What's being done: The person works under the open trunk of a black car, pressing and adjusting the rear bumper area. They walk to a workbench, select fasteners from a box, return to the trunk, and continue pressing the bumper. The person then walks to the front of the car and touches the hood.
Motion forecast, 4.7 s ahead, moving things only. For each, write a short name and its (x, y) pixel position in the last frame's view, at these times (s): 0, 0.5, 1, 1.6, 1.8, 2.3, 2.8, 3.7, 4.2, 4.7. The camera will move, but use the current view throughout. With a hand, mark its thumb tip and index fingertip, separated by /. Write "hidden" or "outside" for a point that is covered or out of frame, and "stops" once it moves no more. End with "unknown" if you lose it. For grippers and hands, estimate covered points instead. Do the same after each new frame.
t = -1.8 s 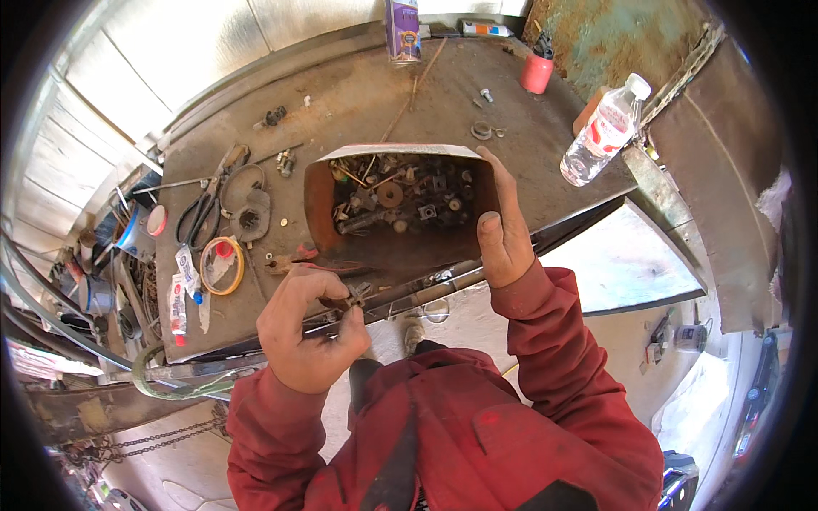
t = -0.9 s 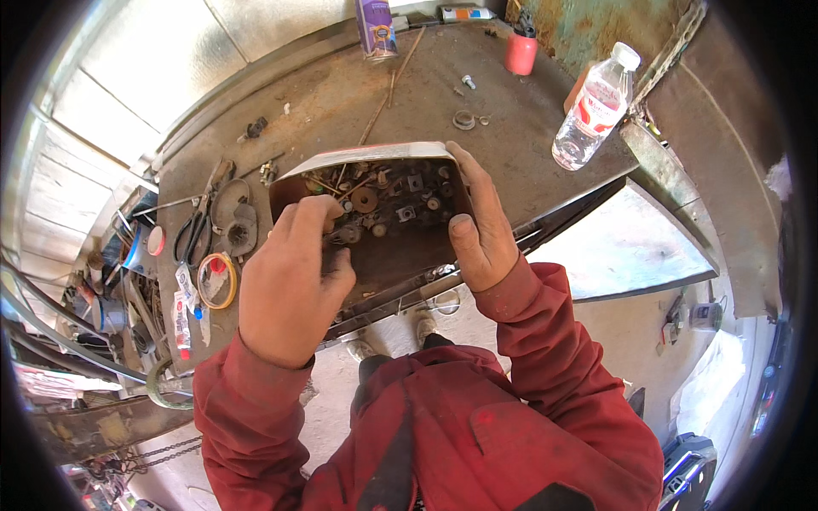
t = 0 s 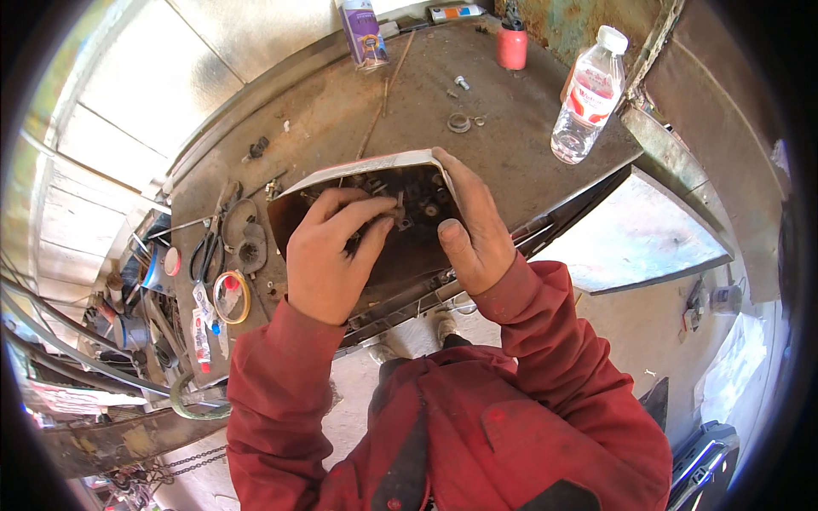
cut-open rusty tin box of fasteners: (399, 230) (373, 221) (367, 230) (374, 227) (371, 229) (365, 229) (371, 215) (366, 218) (365, 216) (374, 217)
handful of small bolts with washers: (364, 235) (364, 235) (334, 248) (318, 322) (312, 336) (339, 343) hidden hidden hidden hidden
left hand: (384, 223)/(385, 199) (361, 245)/(362, 222) (330, 264)/(328, 242) (313, 327)/(312, 315) (300, 338)/(316, 320) (369, 327)/(369, 323) (383, 238)/(392, 206) (374, 261)/(379, 233) (379, 262)/(380, 237) (367, 251)/(366, 214)
right hand: (439, 229)/(446, 156) (440, 228)/(447, 157) (448, 229)/(449, 157) (459, 230)/(458, 152) (460, 239)/(457, 156) (450, 238)/(450, 164) (448, 241)/(451, 165) (451, 240)/(451, 165) (454, 236)/(452, 163) (460, 244)/(458, 159)

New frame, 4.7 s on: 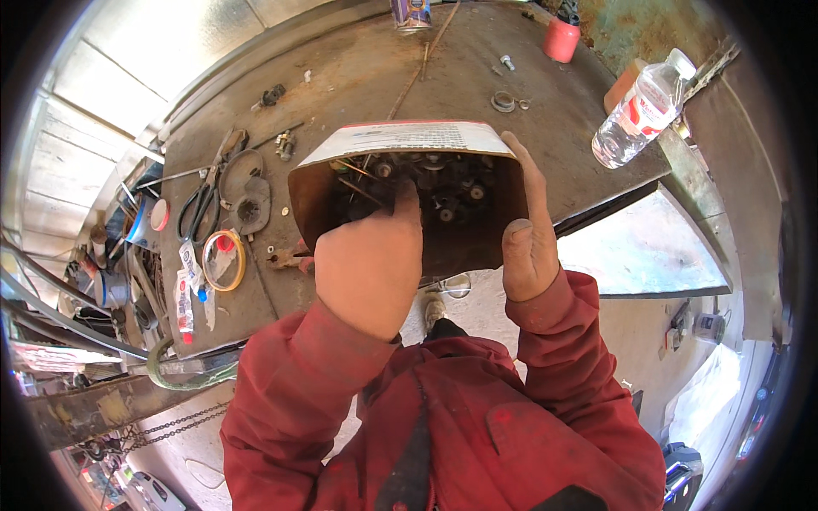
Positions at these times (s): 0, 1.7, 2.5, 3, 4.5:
cut-open rusty tin box of fasteners: (415, 185) (413, 183) (406, 197) stops
handful of small bolts with washers: hidden (417, 228) (399, 270) (374, 289) (395, 339)
left hand: (396, 224)/(398, 181) (405, 233)/(399, 215) (381, 281)/(380, 259) (363, 301)/(350, 287) (404, 346)/(388, 341)
right hand: (520, 232)/(513, 139) (501, 217)/(507, 139) (504, 212)/(508, 140) (513, 204)/(508, 135) (530, 226)/(513, 141)

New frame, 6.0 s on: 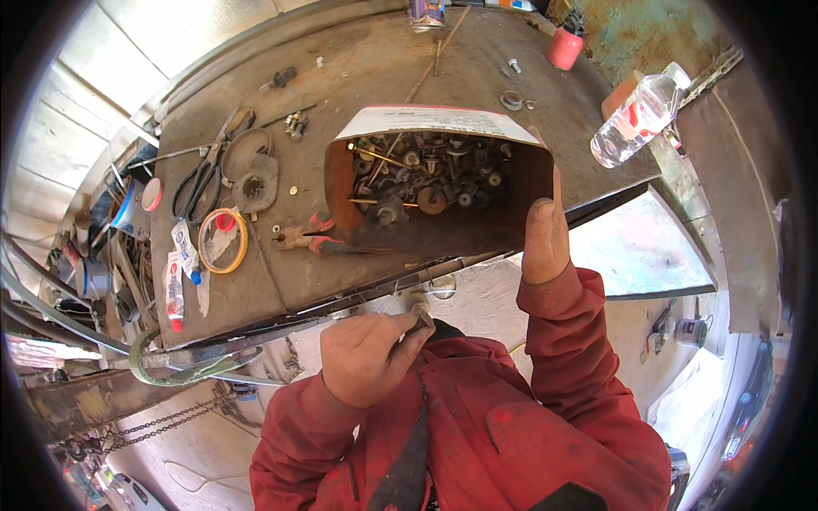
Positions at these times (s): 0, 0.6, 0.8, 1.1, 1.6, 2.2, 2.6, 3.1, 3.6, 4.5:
cut-open rusty tin box of fasteners: (437, 181) (444, 173) (447, 169) (434, 168) (437, 173) (444, 180) (435, 175) (443, 164) stops
handful of small bolts with washers: (419, 322) (441, 197) (419, 200) (323, 290) (336, 312) (325, 323) (294, 319) hidden hidden hidden
left hand: (424, 332)/(415, 321) (427, 214)/(429, 189) (411, 217)/(412, 193) (334, 289)/(329, 280) (332, 316)/(331, 294) (333, 328)/(330, 299) (311, 314)/(320, 309) (360, 192)/(359, 191) (357, 184)/(355, 191) (381, 194)/(386, 180)
right hand: (549, 199)/(529, 133) (533, 206)/(528, 140) (526, 204)/(526, 139) (526, 186)/(525, 129) (546, 173)/(521, 128) (569, 181)/(523, 135) (562, 183)/(521, 128) (536, 188)/(525, 129) stops

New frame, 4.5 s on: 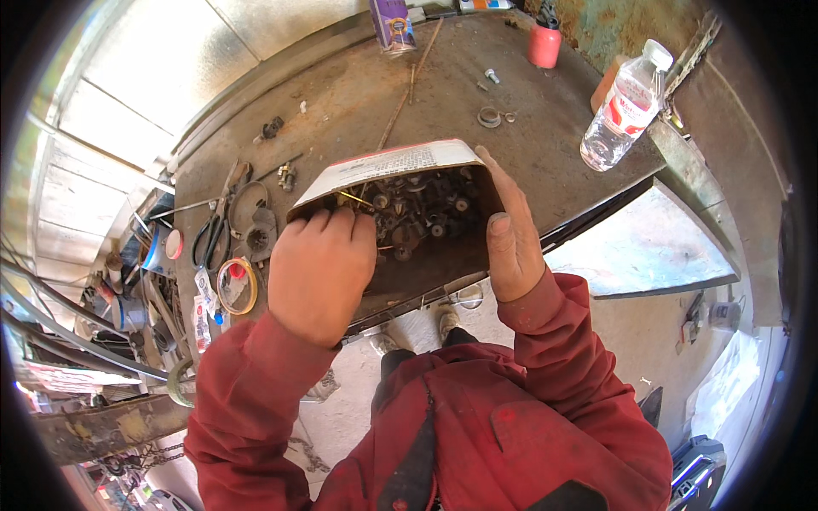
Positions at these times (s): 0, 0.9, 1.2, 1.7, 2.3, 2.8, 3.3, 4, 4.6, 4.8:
cut-open rusty tin box of fasteners: (401, 211) (402, 220) (409, 218) (411, 216) (411, 213) (408, 211) (409, 216) (408, 218) (404, 215) (413, 181)
handful of small bolts with washers: hidden (344, 341) (369, 376) hidden hidden hidden hidden (393, 339) (333, 277) (278, 351)
left hand: (355, 243)/(358, 230) (345, 343)/(345, 336) (380, 377)/(372, 369) (358, 256)/(364, 217) (421, 270)/(403, 212) (440, 268)/(427, 212) (465, 285)/(459, 232) (405, 342)/(421, 316) (347, 273)/(337, 237) (299, 342)/(284, 322)
right hand: (493, 217)/(487, 156) (504, 214)/(487, 158) (512, 213)/(487, 158) (506, 223)/(488, 162) (509, 218)/(487, 160) (511, 220)/(487, 164) (510, 225)/(490, 163) (506, 207)/(482, 161) (491, 193)/(482, 150) (495, 150)/(486, 122)

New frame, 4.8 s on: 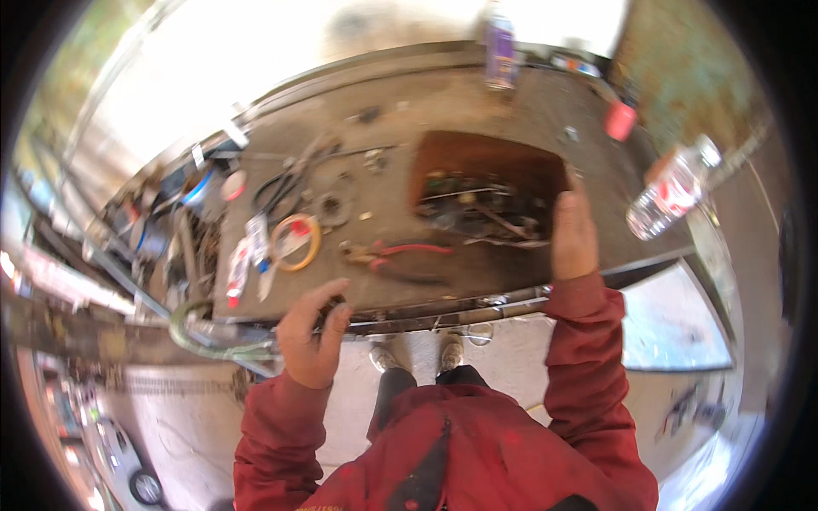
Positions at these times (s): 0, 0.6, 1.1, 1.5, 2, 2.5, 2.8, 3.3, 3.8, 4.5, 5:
handful of small bolts with washers: (329, 310) (257, 461) outside outside outside (159, 510) (150, 502) (133, 495) (122, 490) hidden hidden
left hand: (351, 308)/(345, 284) (263, 468)/(248, 455) outside outside outside (156, 508)/(155, 505) (147, 498)/(146, 495) (129, 485)/(128, 483) (120, 488)/(119, 486) outside outside
right hand: (564, 195)/(560, 170) (293, 412)/(267, 391) outside outside outside (177, 447)/(180, 445) (186, 428)/(189, 425) (140, 440)/(142, 438) (148, 434)/(150, 430) (136, 479)/(136, 477) (152, 494)/(153, 493)

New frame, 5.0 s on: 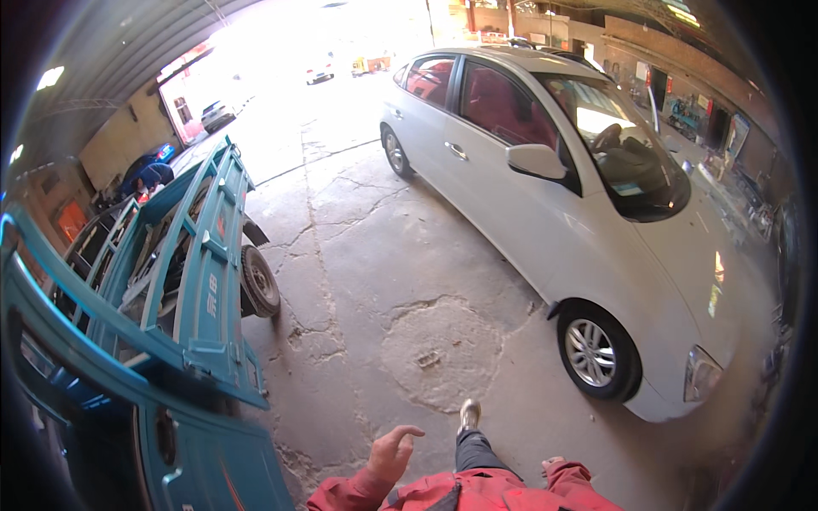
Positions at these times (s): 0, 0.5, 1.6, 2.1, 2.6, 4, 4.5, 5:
handful of small bolts with washers: hidden hidden (333, 141) (320, 126) (326, 110) hidden hidden hidden
left hand: (407, 438)/(416, 431) (392, 257)/(393, 257) (334, 144)/(332, 139) (321, 125)/(321, 126) (326, 110)/(326, 110) (366, 80)/(366, 80) (385, 73)/(385, 73) (401, 69)/(402, 69)
right hand: (540, 462)/(540, 465) (446, 243)/(447, 244) (332, 141)/(333, 144) (321, 123)/(322, 127) (327, 108)/(327, 110) (368, 77)/(367, 78) (385, 72)/(386, 73) (403, 67)/(402, 68)

